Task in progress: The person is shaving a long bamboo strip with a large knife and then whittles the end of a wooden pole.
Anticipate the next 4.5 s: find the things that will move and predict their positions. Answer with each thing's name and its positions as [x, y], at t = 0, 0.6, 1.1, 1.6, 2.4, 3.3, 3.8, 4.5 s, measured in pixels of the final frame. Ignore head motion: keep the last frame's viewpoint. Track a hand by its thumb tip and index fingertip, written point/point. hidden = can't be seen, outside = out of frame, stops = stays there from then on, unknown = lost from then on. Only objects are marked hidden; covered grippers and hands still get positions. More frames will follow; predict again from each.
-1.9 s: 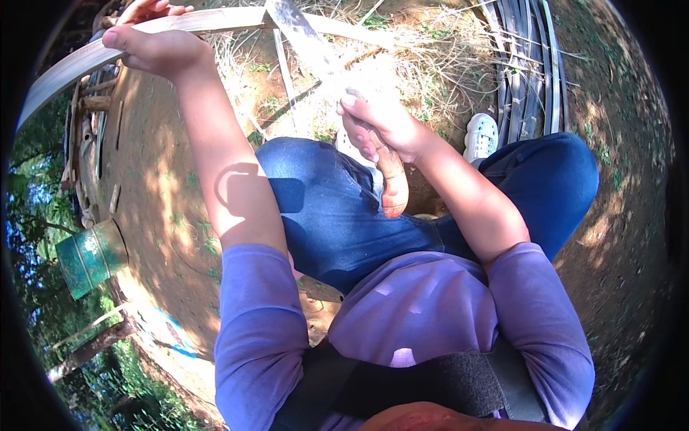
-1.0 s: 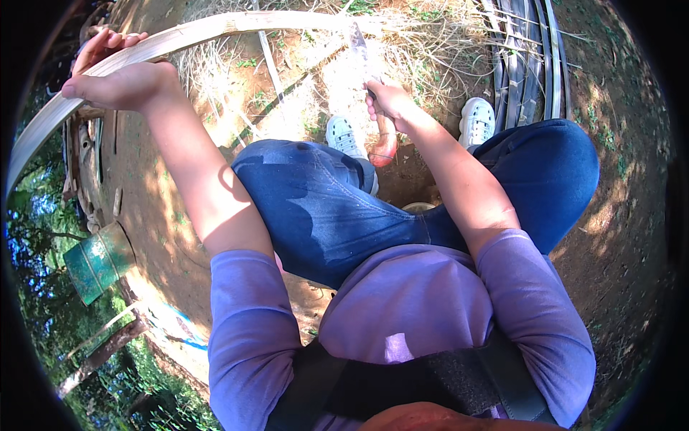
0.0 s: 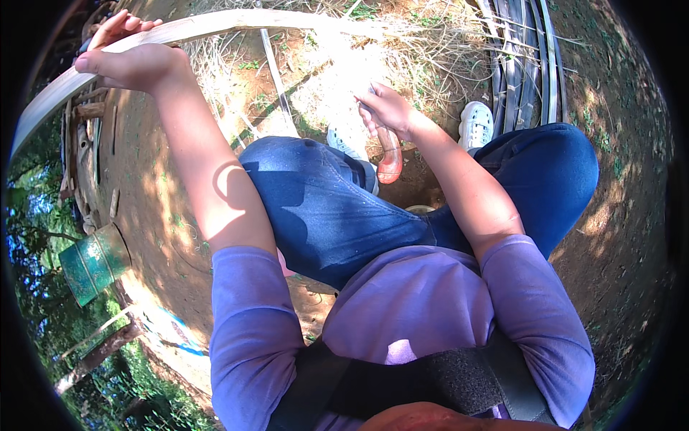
large knife with wooden handle: [361, 86] [360, 54] [376, 83] [379, 82] [371, 85] [359, 87] [343, 90] [385, 83]
left hand: [74, 81]/[126, 18] [76, 84]/[123, 25] [70, 90]/[122, 23] [67, 95]/[121, 19] [71, 89]/[125, 14] [71, 83]/[127, 15] [72, 84]/[128, 14] [69, 90]/[124, 18]
right hand: [356, 92]/[358, 101] [361, 46]/[351, 63] [373, 85]/[370, 93] [375, 79]/[373, 88] [367, 89]/[362, 96] [355, 97]/[356, 104] [338, 101]/[342, 107] [377, 86]/[376, 89]

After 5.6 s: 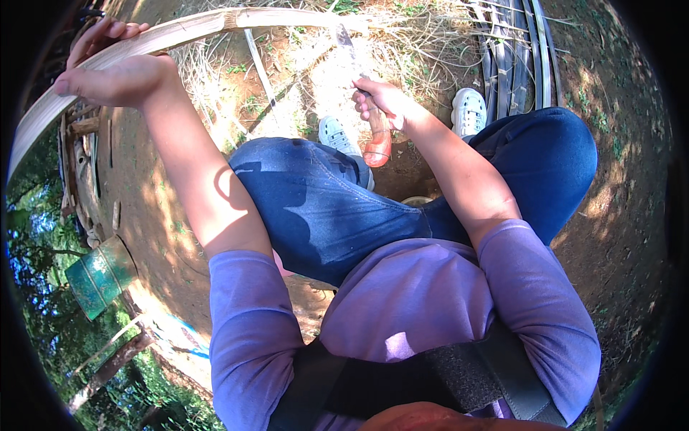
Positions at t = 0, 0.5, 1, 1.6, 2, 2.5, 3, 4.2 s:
long pale bamboo strip: [159, 36] [156, 39] [152, 43] [148, 51] [156, 41] [161, 44] [161, 35] [158, 41]
large knife with wooden handle: [360, 80] [358, 82] [343, 86] [391, 69] [373, 75] [367, 68] [367, 72] [382, 71]
left hand: [54, 115]/[107, 25] [55, 112]/[105, 29] [57, 109]/[103, 37] [58, 122]/[98, 50] [49, 121]/[102, 37] [50, 129]/[106, 38] [50, 109]/[113, 21] [57, 113]/[100, 42]
right hand: [356, 82]/[352, 89] [352, 89]/[350, 95] [337, 94]/[340, 103] [380, 63]/[376, 67] [365, 75]/[362, 81] [358, 67]/[359, 74] [359, 78]/[359, 82] [374, 71]/[373, 76]

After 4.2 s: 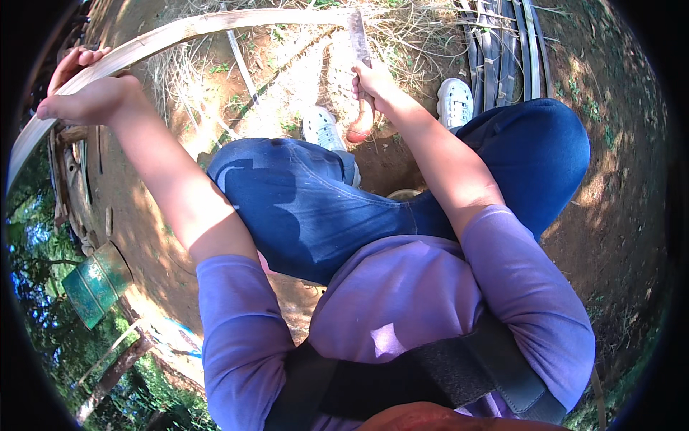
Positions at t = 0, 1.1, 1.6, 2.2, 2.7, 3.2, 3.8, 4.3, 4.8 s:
long pale bamboo strip: [131, 52] [134, 39] [127, 43] [128, 59] [131, 58] [131, 49] [124, 59] [127, 60] [126, 72]
large knife with wooden handle: [363, 65] [347, 63] [333, 72] [368, 52] [339, 71] [338, 75] [318, 81] [295, 90] [357, 56]
right hand: [355, 65]/[354, 70] [337, 69]/[339, 72] [324, 78]/[327, 90] [357, 51]/[353, 56] [334, 75]/[332, 82] [328, 81]/[327, 87] [311, 88]/[316, 97] [288, 99]/[297, 108] [347, 52]/[341, 60]

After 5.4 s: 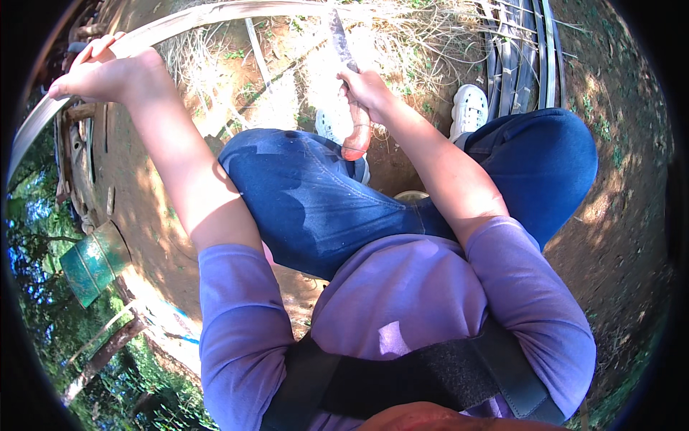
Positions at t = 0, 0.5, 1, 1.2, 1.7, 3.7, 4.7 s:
long pale bamboo strip: [148, 36] [146, 33] [146, 34] [143, 43] [141, 41] [157, 53] [167, 66]
large knife with wooden handle: [350, 70] [341, 73] [318, 88] [315, 66] [330, 70] [391, 83] [389, 82]
left hand: [53, 111]/[92, 54] [50, 105]/[92, 55] [53, 100]/[94, 56] [54, 107]/[94, 67] [49, 109]/[91, 64] [48, 128]/[72, 94] [61, 131]/[83, 107]
right hand: [339, 76]/[338, 83] [328, 74]/[326, 83] [308, 86]/[307, 95] [305, 51]/[300, 67] [324, 68]/[320, 78] [390, 80]/[387, 89] [385, 81]/[384, 92]

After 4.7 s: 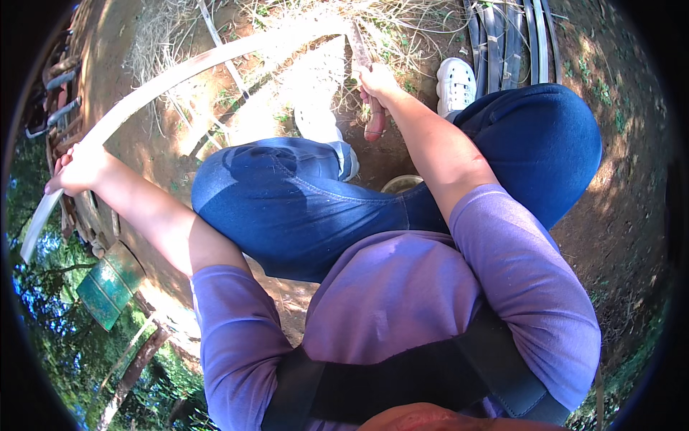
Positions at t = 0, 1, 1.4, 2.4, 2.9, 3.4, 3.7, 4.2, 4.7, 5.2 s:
long pale bamboo strip: [131, 103] [129, 105] [123, 99] [119, 97] [118, 98] [108, 102] [93, 113] [81, 121] stops
large knife with wooden handle: [364, 67] [361, 63] [348, 70] [318, 71] [289, 72] [316, 59] [254, 78] [194, 115] [204, 103] [257, 81]
left hand: [49, 196]/[62, 169] [52, 192]/[64, 167] [43, 187]/[56, 158] [39, 193]/[51, 163] [40, 179]/[48, 164] [31, 198]/[42, 162] [28, 199]/[44, 163] [23, 221]/[41, 163] [25, 225]/[39, 165] [19, 220]/[35, 166]
right hand: [359, 66]/[360, 78] [357, 66]/[359, 72] [342, 76]/[345, 80] [308, 69]/[312, 74] [283, 75]/[283, 80] [305, 63]/[311, 72] [249, 75]/[255, 91] [198, 126]/[198, 121] [214, 112]/[213, 100] [245, 94]/[248, 99]

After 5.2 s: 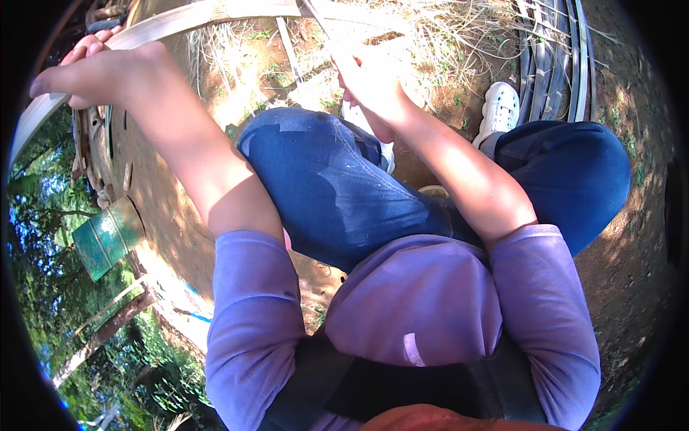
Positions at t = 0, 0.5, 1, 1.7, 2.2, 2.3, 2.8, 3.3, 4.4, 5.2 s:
long pale bamboo strip: [145, 30] [151, 26] [148, 25] [153, 32] [152, 24] [149, 28] [143, 28] [144, 28] outside outside
large knife with wooden handle: [337, 48] [316, 49] [305, 50] [328, 48] [368, 39] [359, 53] [351, 38] [407, 59] [410, 62] [419, 59]
left hand: [40, 103]/[79, 56] [62, 61]/[79, 58] [68, 50]/[76, 57] [78, 52]/[75, 67] unknown
right hand: [324, 57]/[322, 64] [312, 58]/[312, 67] [314, 60]/[308, 63] [334, 55]/[332, 68] [359, 48]/[359, 63] [357, 50]/[354, 65] [364, 52]/[362, 66] [402, 57]/[401, 71] [407, 52]/[405, 66] [408, 50]/[402, 61]

